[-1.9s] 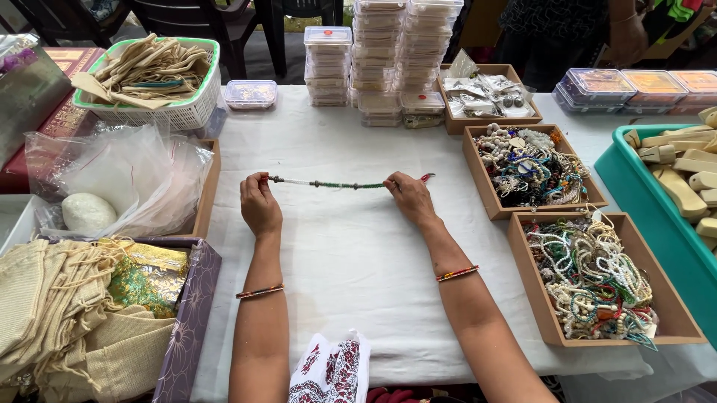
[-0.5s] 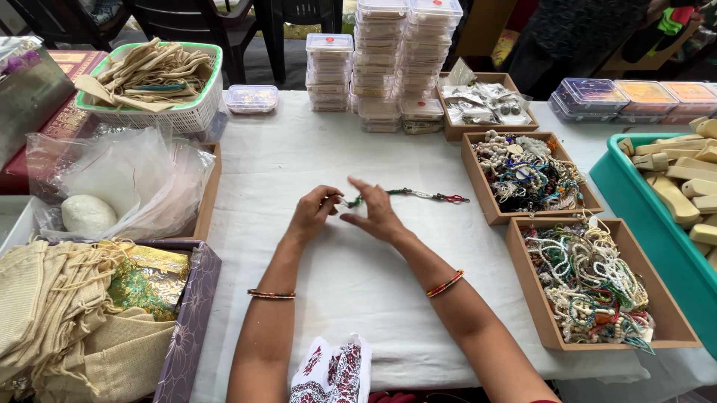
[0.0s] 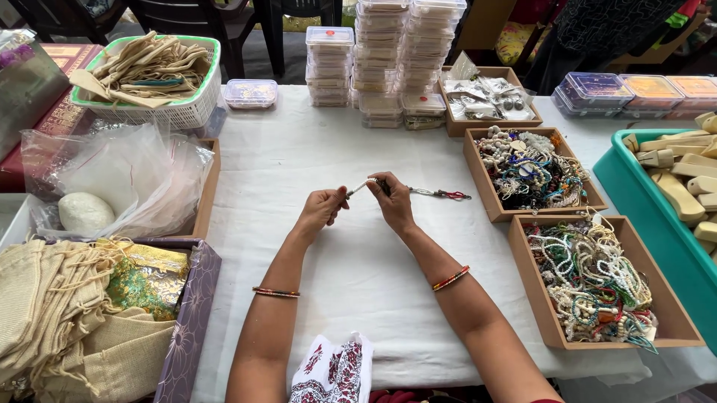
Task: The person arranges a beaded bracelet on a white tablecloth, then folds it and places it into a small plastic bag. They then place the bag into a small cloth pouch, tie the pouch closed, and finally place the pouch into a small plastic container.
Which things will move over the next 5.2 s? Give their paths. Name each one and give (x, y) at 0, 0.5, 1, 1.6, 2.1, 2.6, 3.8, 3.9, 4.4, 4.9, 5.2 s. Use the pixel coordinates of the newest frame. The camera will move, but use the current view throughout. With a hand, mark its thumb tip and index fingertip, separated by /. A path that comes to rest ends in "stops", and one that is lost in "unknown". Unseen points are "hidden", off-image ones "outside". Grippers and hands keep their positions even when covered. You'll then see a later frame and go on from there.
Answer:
green and white beaded bracelet: (387, 187) (398, 200) (353, 201) (353, 204) (337, 187) (345, 197) (352, 200) (351, 203) (350, 200) (346, 199) (343, 201)
left hand: (345, 187)/(345, 210) (336, 184)/(341, 176) (346, 192)/(354, 206) (345, 194)/(350, 205) (326, 181)/(340, 184) (340, 192)/(344, 204) (351, 206)/(347, 200) (348, 203)/(345, 198) (350, 199)/(354, 192) (347, 201)/(350, 198) (341, 203)/(344, 196)
right hand: (367, 182)/(369, 182) (353, 208)/(349, 199) (354, 202)/(362, 194) (348, 204)/(353, 196) (354, 197)/(363, 196) (349, 206)/(346, 203) (352, 203)/(354, 198) (355, 200)/(354, 196) (359, 200)/(355, 196) (353, 207)/(351, 194) (351, 206)/(346, 191)

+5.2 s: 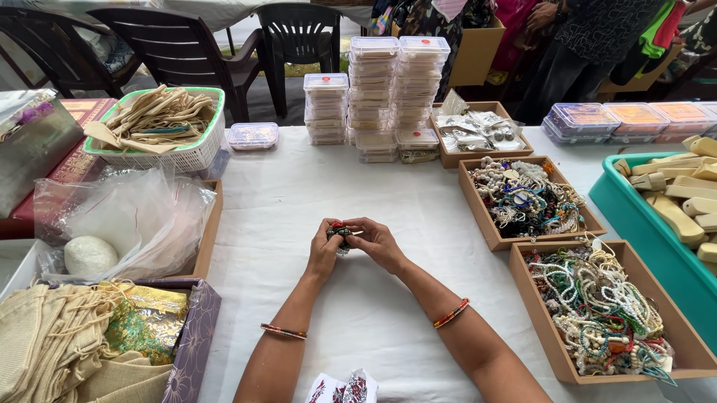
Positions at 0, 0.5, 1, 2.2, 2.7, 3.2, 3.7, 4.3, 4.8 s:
green and white beaded bracelet: (341, 233) (347, 230) (345, 233) (350, 230) (340, 224) (346, 223) (342, 222) (352, 223) (345, 228)
left hand: (339, 235)/(342, 228) (347, 227)/(346, 221) (346, 229)/(344, 224) (349, 224)/(340, 217) (339, 220)/(340, 212) (340, 215)/(345, 212) (338, 216)/(346, 212) (303, 198)/(273, 172) (197, 213)/(157, 210)
right hand: (348, 238)/(343, 223) (357, 226)/(356, 223) (354, 233)/(347, 218) (355, 225)/(350, 219) (347, 233)/(342, 217) (348, 233)/(344, 218) (346, 231)/(344, 216) (355, 221)/(353, 216) (350, 225)/(348, 220)

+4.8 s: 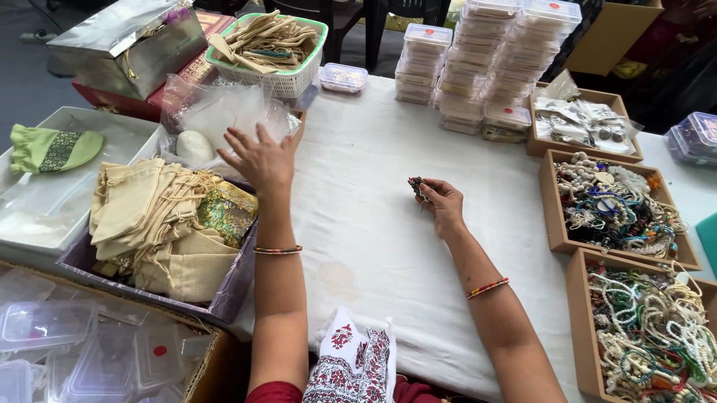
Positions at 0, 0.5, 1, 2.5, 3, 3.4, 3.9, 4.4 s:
small clear plastic bag: hidden hidden (297, 114) (385, 161) (389, 175) (402, 170) (398, 169) (394, 169)
left hand: (289, 134)/(256, 123) (270, 136)/(237, 142) (298, 126)/(296, 112) (385, 184)/(390, 181) (398, 186)/(403, 185) (404, 189)/(400, 184) (398, 195)/(403, 182) (407, 192)/(415, 182)
right hand: (423, 185)/(422, 180) (421, 185)/(421, 181) (422, 186)/(422, 181) (430, 184)/(428, 181) (431, 184)/(430, 180) (421, 188)/(419, 180) (413, 195)/(412, 187) (411, 196)/(411, 192)

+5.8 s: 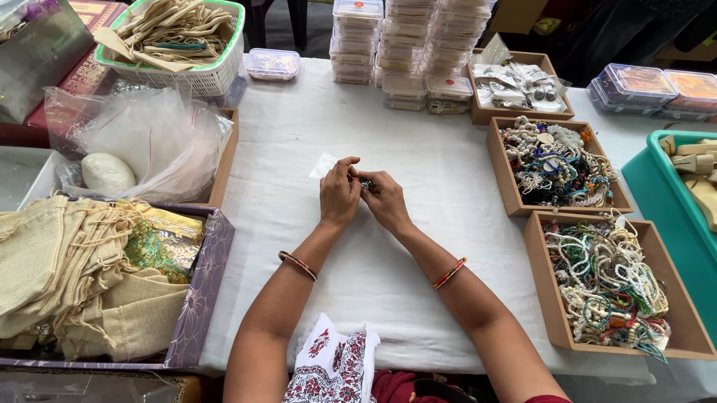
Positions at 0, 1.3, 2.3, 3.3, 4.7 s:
green and white beaded bracelet: (367, 185) (357, 178) (359, 197) (362, 178) (369, 190)
small clear plastic bag: (328, 168) (353, 172) (362, 185) (365, 174) (370, 179)
left hand: (355, 177)/(355, 159) (346, 174)/(348, 156) (368, 192)/(358, 153) (367, 185)/(360, 167) (376, 195)/(365, 169)
right hand: (359, 189)/(359, 173) (367, 177)/(367, 167) (367, 179)/(374, 168) (365, 188)/(367, 172) (382, 165)/(372, 169)

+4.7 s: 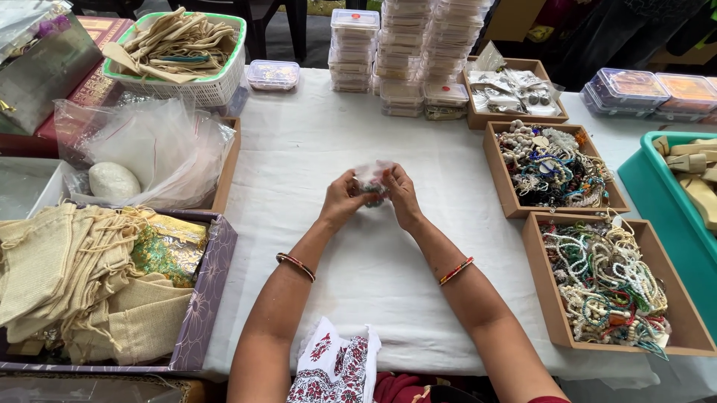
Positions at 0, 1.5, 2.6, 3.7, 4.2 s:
green and white beaded bracelet: (372, 194) (362, 192) (356, 203) (361, 201) (378, 194)
small clear plastic bag: (373, 184) (361, 189) (360, 203) (362, 201) (378, 194)
beige cloth drawstring pouch: hidden hidden hidden (154, 93) (331, 167)
left hand: (379, 199)/(368, 174) (357, 184)/(358, 179) (296, 165)/(298, 158) (147, 109)/(146, 112) (361, 198)/(350, 187)
right hand: (385, 169)/(375, 173) (367, 185)/(365, 178) (359, 211)/(356, 193) (352, 211)/(358, 184) (384, 174)/(401, 163)

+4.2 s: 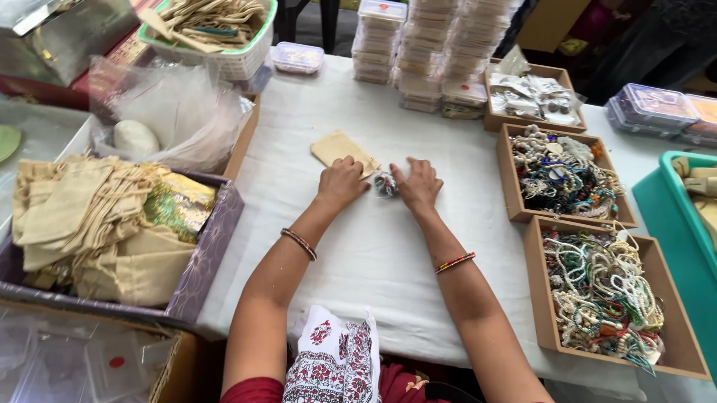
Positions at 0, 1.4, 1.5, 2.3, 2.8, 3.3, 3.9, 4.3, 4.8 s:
beige cloth drawstring pouch: (343, 152) (358, 155) (358, 155) (377, 159) (378, 159) (376, 161) (372, 157) stops
left hand: (368, 185)/(359, 173) (364, 185)/(364, 164) (361, 186)/(364, 164) (360, 180)/(357, 160) (365, 179)/(358, 159) (366, 184)/(363, 154) (365, 180)/(366, 164) (365, 178)/(364, 175) (362, 178)/(362, 175)
right hand: (393, 165)/(412, 156) (378, 174)/(388, 169) (374, 183)/(383, 177) (365, 190)/(379, 162) (384, 173)/(385, 168) (380, 174)/(385, 172) (376, 173)/(379, 162) (379, 172)/(381, 163) (379, 169)/(379, 154)

